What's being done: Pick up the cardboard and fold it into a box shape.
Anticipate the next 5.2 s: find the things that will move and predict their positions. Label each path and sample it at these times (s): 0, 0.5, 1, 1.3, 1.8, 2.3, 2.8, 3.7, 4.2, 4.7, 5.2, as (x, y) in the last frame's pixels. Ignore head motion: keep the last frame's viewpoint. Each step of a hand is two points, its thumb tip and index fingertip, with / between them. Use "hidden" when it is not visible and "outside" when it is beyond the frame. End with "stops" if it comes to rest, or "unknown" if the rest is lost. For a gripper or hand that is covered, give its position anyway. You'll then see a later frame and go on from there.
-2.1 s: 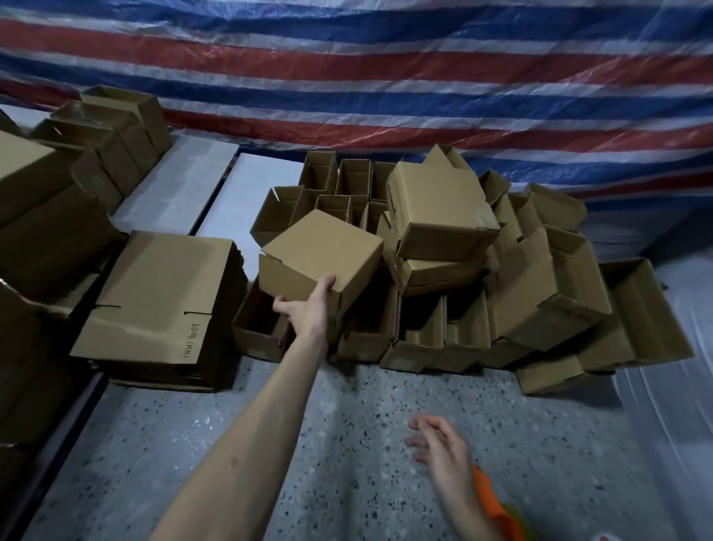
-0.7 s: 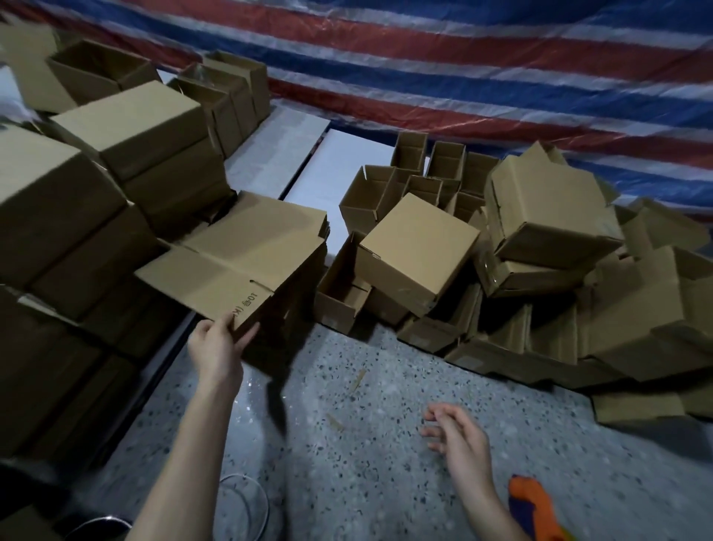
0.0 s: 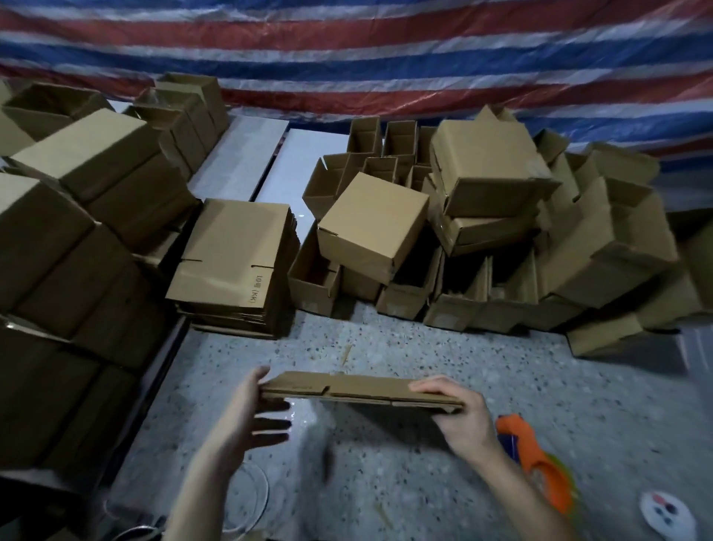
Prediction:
folding brown cardboard box: (362, 390) (440, 418) (439, 421) (439, 423) (445, 419) (449, 416) (450, 417) (450, 418) (446, 421) stops
left hand: (269, 368)/(286, 393) (400, 401)/(376, 393) (402, 397)/(374, 404) (400, 387)/(369, 402) (377, 380)/(380, 414) (382, 396)/(391, 397) (389, 400)/(388, 401) (419, 445)/(399, 393) (421, 447)/(408, 403) (418, 439)/(408, 411) (421, 419)/(372, 360)
right hand: (420, 409)/(412, 389) (471, 428)/(507, 393) (473, 414)/(478, 404) (473, 417)/(495, 380) (488, 441)/(480, 382) (495, 410)/(484, 385) (462, 416)/(484, 410) (459, 416)/(473, 415) (465, 437)/(470, 408) (473, 456)/(469, 408) (458, 433)/(489, 374)

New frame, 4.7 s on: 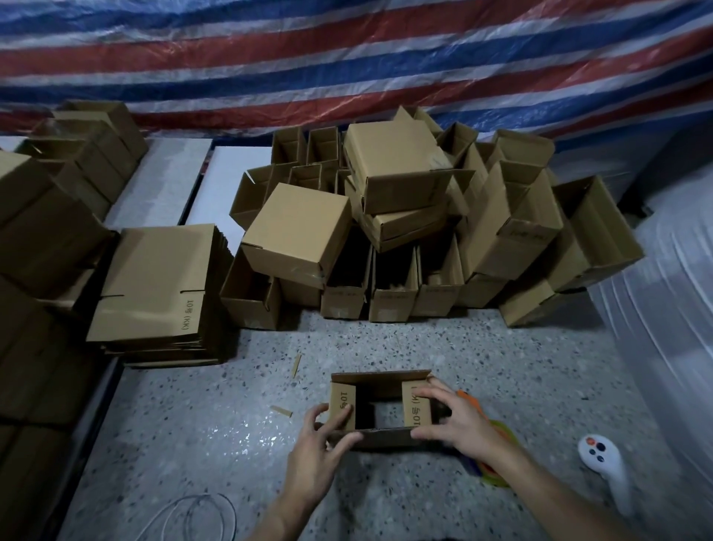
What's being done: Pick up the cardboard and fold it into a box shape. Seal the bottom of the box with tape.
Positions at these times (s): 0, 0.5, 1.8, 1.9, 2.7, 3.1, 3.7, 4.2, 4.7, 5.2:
folding brown cardboard box: (381, 407) (381, 410) (378, 416) (379, 414) (375, 414) (374, 414) (367, 421) stops
orange and blue tape dispenser: (488, 443) (488, 443) (488, 443) (488, 443) (461, 410) (409, 371) (372, 401) (371, 401) (363, 402) (381, 398)
left hand: (360, 433)/(353, 408) (364, 413)/(312, 365) (371, 450)/(353, 400) (367, 447)/(352, 398) (366, 446)/(353, 400) (368, 446)/(353, 399) (338, 409)/(349, 395) (342, 416)/(353, 420) (331, 421)/(342, 425) (301, 434)/(305, 427)
right hand: (411, 437)/(409, 393) (402, 418)/(424, 356) (413, 426)/(414, 390) (443, 413)/(447, 392) (466, 412)/(470, 426) (428, 357)/(431, 371) (390, 392)/(409, 402) (389, 391)/(406, 401) (382, 392)/(397, 400) (398, 382)/(418, 395)

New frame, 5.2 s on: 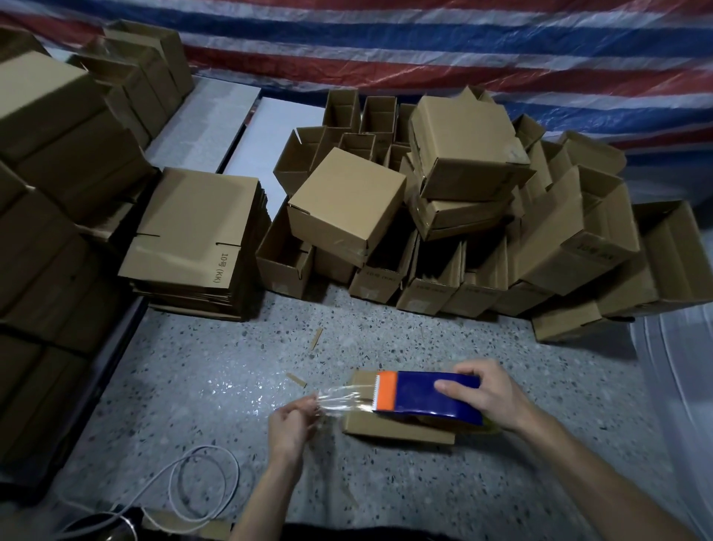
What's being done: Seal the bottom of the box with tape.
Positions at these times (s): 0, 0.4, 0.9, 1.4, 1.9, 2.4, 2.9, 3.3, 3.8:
folding brown cardboard box: (396, 415) (396, 415) (396, 415) (408, 414) (409, 413) (410, 409) (409, 408) (413, 406) (421, 406)
orange and blue tape dispenser: (430, 398) (436, 408) (436, 409) (446, 412) (462, 408) (534, 407) (548, 408) (548, 407) (515, 392)
left hand: (318, 408)/(323, 403) (325, 423)/(332, 424) (336, 413)/(321, 410) (352, 371)/(357, 389) (355, 371)/(358, 394) (355, 372)/(353, 391) (355, 373)/(350, 388) (357, 371)/(355, 393) (358, 373)/(357, 395)
right hand: (436, 381)/(452, 397) (433, 395)/(447, 402) (429, 389)/(449, 402) (430, 390)/(445, 400) (445, 394)/(457, 403) (529, 396)/(540, 414) (550, 403)/(559, 421) (536, 406)/(555, 419) (480, 372)/(502, 400)

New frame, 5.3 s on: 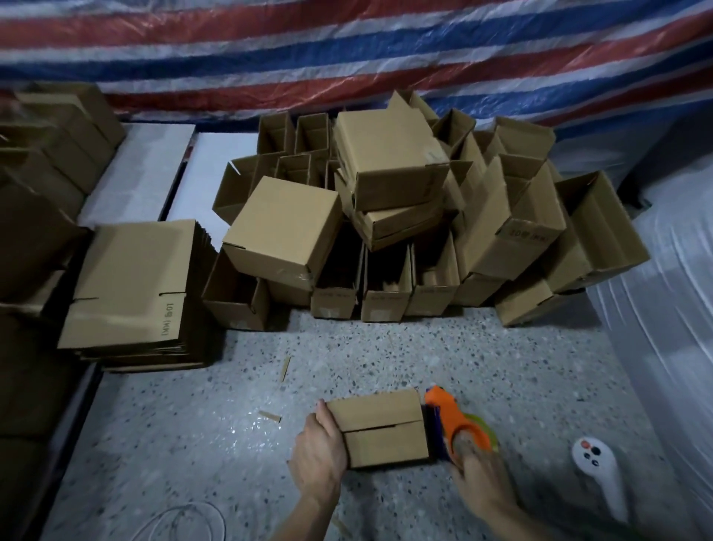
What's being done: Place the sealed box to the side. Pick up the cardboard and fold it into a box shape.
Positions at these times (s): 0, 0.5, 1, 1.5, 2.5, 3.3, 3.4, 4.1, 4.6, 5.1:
folding brown cardboard box: (377, 428) (376, 428) (346, 415) (249, 236) (259, 189) stops
folding brown cardboard box: (131, 282) (131, 282) (131, 282) (131, 282) (131, 283) (100, 334) (101, 361) (343, 422) (375, 437) (371, 429)
left hand: (320, 400)/(325, 422) (318, 397)/(328, 417) (294, 398)/(291, 393) (178, 274)/(190, 277) (161, 324)/(168, 349) (59, 394)/(41, 391) (37, 432)/(22, 406) (257, 407)/(262, 418) (334, 432)/(299, 436) (326, 409)/(298, 429)

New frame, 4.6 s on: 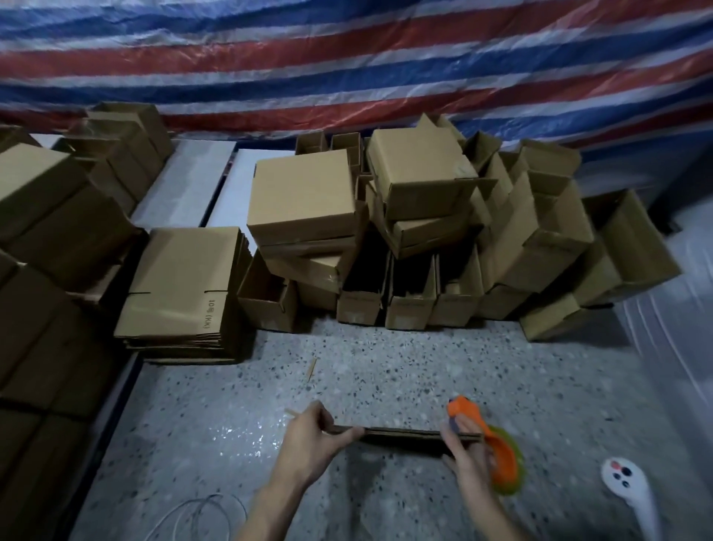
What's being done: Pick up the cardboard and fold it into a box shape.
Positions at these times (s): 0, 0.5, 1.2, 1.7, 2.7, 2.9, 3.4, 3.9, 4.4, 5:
folding brown cardboard box: (401, 438) (397, 430) (375, 436) (378, 429) stops
left hand: (364, 427)/(328, 430) (355, 405)/(328, 422) (310, 401)/(303, 440) (320, 401)/(329, 425) (321, 440)/(318, 431) (321, 438)/(319, 434) (329, 449)/(335, 420) (363, 474)/(355, 421) (355, 464)/(355, 424) (358, 427)/(333, 413)
right hand: (435, 428)/(453, 411) (416, 431)/(443, 402) (413, 444)/(408, 395) (425, 423)/(421, 389) (399, 430)/(424, 407) (401, 433)/(423, 417) (410, 431)/(414, 419) (409, 436)/(403, 403) (399, 474)/(407, 398) (396, 438)/(407, 411)

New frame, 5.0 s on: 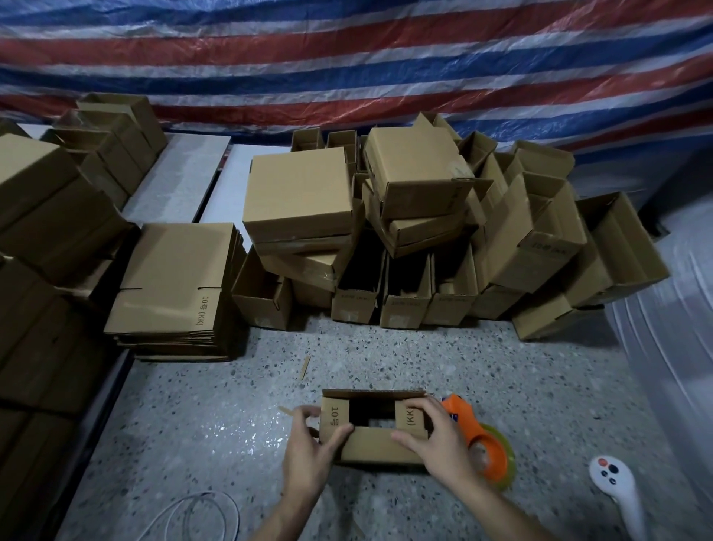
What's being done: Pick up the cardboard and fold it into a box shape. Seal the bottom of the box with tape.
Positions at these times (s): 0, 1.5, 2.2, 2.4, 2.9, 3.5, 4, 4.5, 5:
folding brown cardboard box: (374, 426) (376, 429) (374, 431) (374, 432) (372, 432) (368, 445) stops
orange and blue tape dispenser: (478, 442) (478, 442) (476, 437) (473, 434) (423, 394) (374, 412) (364, 411) (382, 415) (371, 422)
left hand: (352, 426)/(327, 411) (350, 439)/(331, 416) (360, 455)/(335, 425) (360, 451)/(338, 419) (365, 454)/(341, 406) (329, 414)/(343, 403) (322, 426)/(331, 428) (297, 446)/(304, 448) (326, 436)/(307, 436)
right hand: (389, 436)/(401, 409) (396, 444)/(402, 407) (444, 471)/(464, 451) (455, 451)/(464, 452) (428, 382)/(438, 406) (378, 404)/(400, 415) (364, 398)/(389, 412) (374, 404)/(408, 416) (366, 414)/(402, 424)

